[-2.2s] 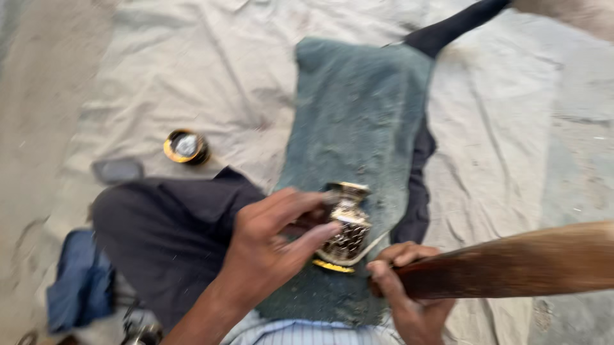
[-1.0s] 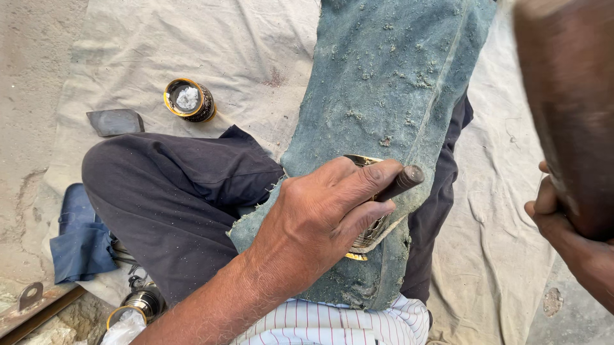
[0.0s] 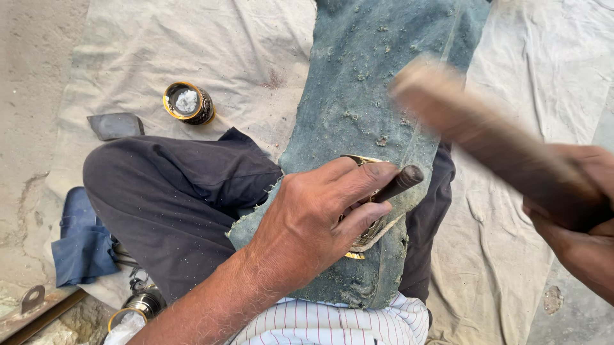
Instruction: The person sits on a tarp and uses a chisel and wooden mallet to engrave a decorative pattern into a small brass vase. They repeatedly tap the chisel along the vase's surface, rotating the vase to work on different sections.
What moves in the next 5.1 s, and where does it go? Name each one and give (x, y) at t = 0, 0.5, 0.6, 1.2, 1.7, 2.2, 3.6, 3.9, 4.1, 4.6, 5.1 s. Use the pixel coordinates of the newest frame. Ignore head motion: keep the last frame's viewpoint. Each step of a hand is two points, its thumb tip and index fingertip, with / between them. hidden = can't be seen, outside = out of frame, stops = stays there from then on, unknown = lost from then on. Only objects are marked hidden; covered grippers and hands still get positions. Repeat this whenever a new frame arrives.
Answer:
wooden mallet: (504, 149) (580, 134) outside (523, 182) outside (600, 264) (584, 162) (541, 185) (540, 190) outside outside
dark metal chisel: (393, 187) (395, 184) (396, 184) (397, 185) (398, 177) (395, 183) (404, 185) (408, 186) (412, 188) (412, 191) (390, 182)
left hand: (391, 213)/(395, 171) (390, 210)/(400, 165) (390, 210)/(402, 163) (391, 209)/(397, 164) (392, 206)/(397, 157) (389, 210)/(399, 165) (398, 209)/(409, 168) (399, 213)/(417, 165) (397, 213)/(420, 165) (397, 214)/(421, 172) (389, 211)/(394, 162)
right hand: (542, 209)/(552, 199) (558, 212)/(564, 200) (559, 211)/(566, 196) (569, 213)/(579, 190) (570, 217)/(581, 194) (571, 218)/(584, 202) (607, 254)/(591, 231) (580, 232)/(583, 217) (575, 233)/(578, 214) (568, 235)/(584, 221) (582, 225)/(598, 205)

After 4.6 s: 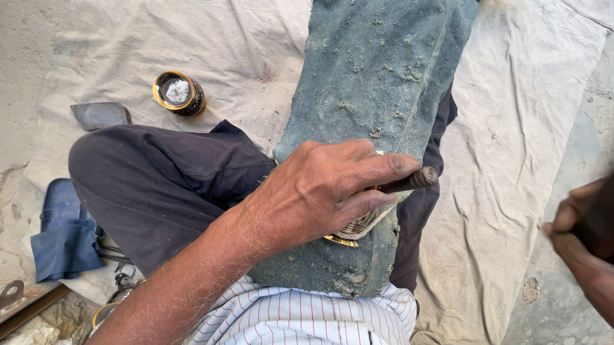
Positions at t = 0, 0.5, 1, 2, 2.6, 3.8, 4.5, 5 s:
wooden mallet: (597, 218) (601, 178) (595, 145) (585, 95) (567, 122) (550, 216) (484, 243) (521, 244)
dark metal chisel: (405, 182) (384, 173) (385, 172) (388, 170) (380, 167) (414, 217) (413, 225) (415, 218)
engraved brass vase: (357, 203) (359, 201) (357, 201) (359, 200) (359, 200) (354, 186) stops
left hand: (390, 205)/(414, 164) (383, 201)/(388, 153) (382, 198)/(389, 149) (384, 196)/(387, 149) (382, 198)/(387, 147) (384, 229)/(417, 203) (385, 219)/(422, 209) (383, 228)/(422, 207)
right hand: (547, 228)/(562, 215) (560, 219)/(575, 200) unknown

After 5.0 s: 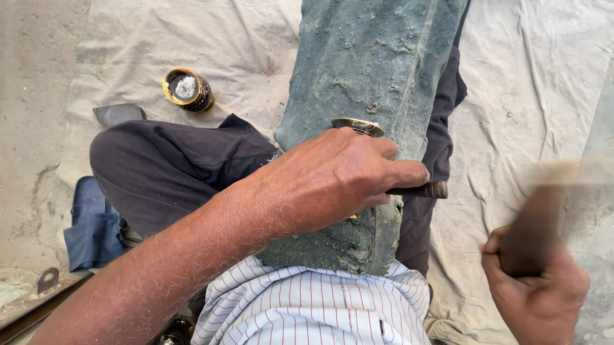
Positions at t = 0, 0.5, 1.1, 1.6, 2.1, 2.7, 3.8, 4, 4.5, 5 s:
wooden mallet: (539, 220) (565, 226) (574, 215) (533, 210) (567, 206) (569, 202) outside outside (597, 217) (488, 170)
dark metal chisel: (416, 191) (413, 188) (413, 190) (411, 188) (413, 187) (411, 185) (413, 198) (418, 202) (388, 160) (331, 147)
engraved brass vase: (353, 165) (352, 164) (355, 165) (355, 165) (355, 165) (353, 163) (358, 166) (359, 165) (336, 169) (340, 166)
left hand: (385, 203)/(423, 178) (383, 205)/(423, 174) (384, 205)/(424, 174) (384, 205)/(424, 173) (389, 207)/(426, 170) (388, 206)/(428, 165) (387, 220)/(436, 184) (390, 220)/(439, 188) (360, 178)/(382, 140) (328, 173)/(330, 136)
right hand: (485, 246)/(505, 233) (493, 244)/(508, 233) (499, 242)/(514, 230) (507, 236)/(527, 226) (521, 237)/(540, 217) (535, 236)/(553, 214) (569, 262)/(581, 249) (577, 263)/(591, 273) (509, 255)/(526, 240) (404, 237)/(418, 210)

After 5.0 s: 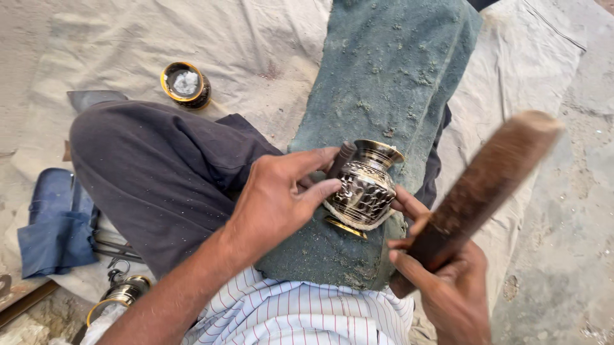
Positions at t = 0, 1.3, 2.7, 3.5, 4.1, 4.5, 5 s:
wooden mallet: (478, 196) (526, 212) (523, 229) (523, 229) (545, 225) (607, 220) (597, 191)
dark metal chisel: (340, 163) (396, 186) (393, 192) (395, 190) (399, 191) (399, 192) (398, 187)
left hand: (335, 188)/(339, 152) (390, 210)/(404, 166) (386, 213)/(408, 175) stops
right hand: (397, 252)/(411, 227) (535, 257)/(556, 234) (534, 268)/(555, 250) (531, 266)/(553, 251) (552, 273)/(561, 265) (540, 260)/(557, 256) (542, 246)/(556, 241)

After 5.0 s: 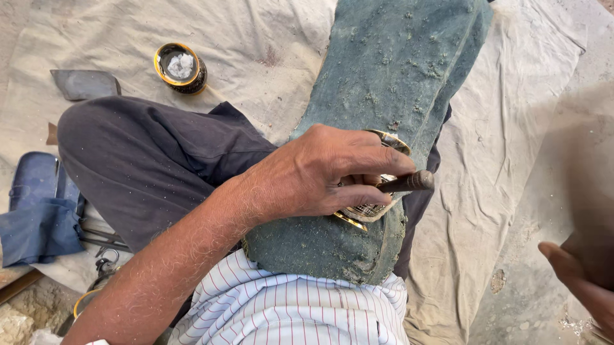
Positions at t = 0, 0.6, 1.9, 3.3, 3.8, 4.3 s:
wooden mallet: (590, 192) (595, 182) (545, 193) (573, 215) (486, 195) (508, 179)
dark metal chisel: (401, 183) (397, 184) (381, 183) (404, 183) stops
left hand: (385, 208)/(413, 169) (383, 208)/(410, 166) (380, 201)/(396, 167) (388, 205)/(414, 165) (386, 202)/(410, 165) (388, 202)/(415, 161)
right hand: (533, 243)/(547, 239) (524, 244)/(536, 238) (512, 257)/(535, 236) (512, 237)/(518, 223) (519, 227)/(522, 207) (508, 232)/(509, 227)

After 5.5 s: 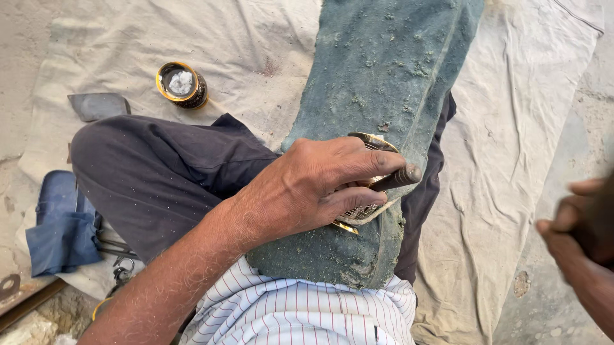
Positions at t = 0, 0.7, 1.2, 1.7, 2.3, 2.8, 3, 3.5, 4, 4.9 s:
wooden mallet: (597, 220) (586, 176) (542, 185) (500, 175) (521, 193) (569, 218) (581, 215) (510, 199) (527, 218) (579, 124)
dark metal chisel: (393, 180) (403, 178) (406, 182) (404, 181) (405, 182) (408, 178) (407, 176) (406, 179) (394, 154) (397, 163)
left hand: (379, 203)/(402, 162) (388, 205)/(416, 162) (388, 205)/(415, 164) (388, 204)/(417, 161) (388, 203)/(416, 161) (387, 203)/(418, 162) (389, 201)/(419, 159) (386, 201)/(416, 162) (388, 184)/(396, 143) (388, 187)/(403, 140)
right hand: (562, 245)/(567, 225) (529, 240)/(530, 226) (521, 232)/(533, 203) (509, 224)/(522, 195) (518, 232)/(528, 210) (518, 237)/(529, 212) (525, 232)/(544, 207) (522, 240)/(544, 219) (433, 238)/(460, 218) (511, 203)/(520, 169)

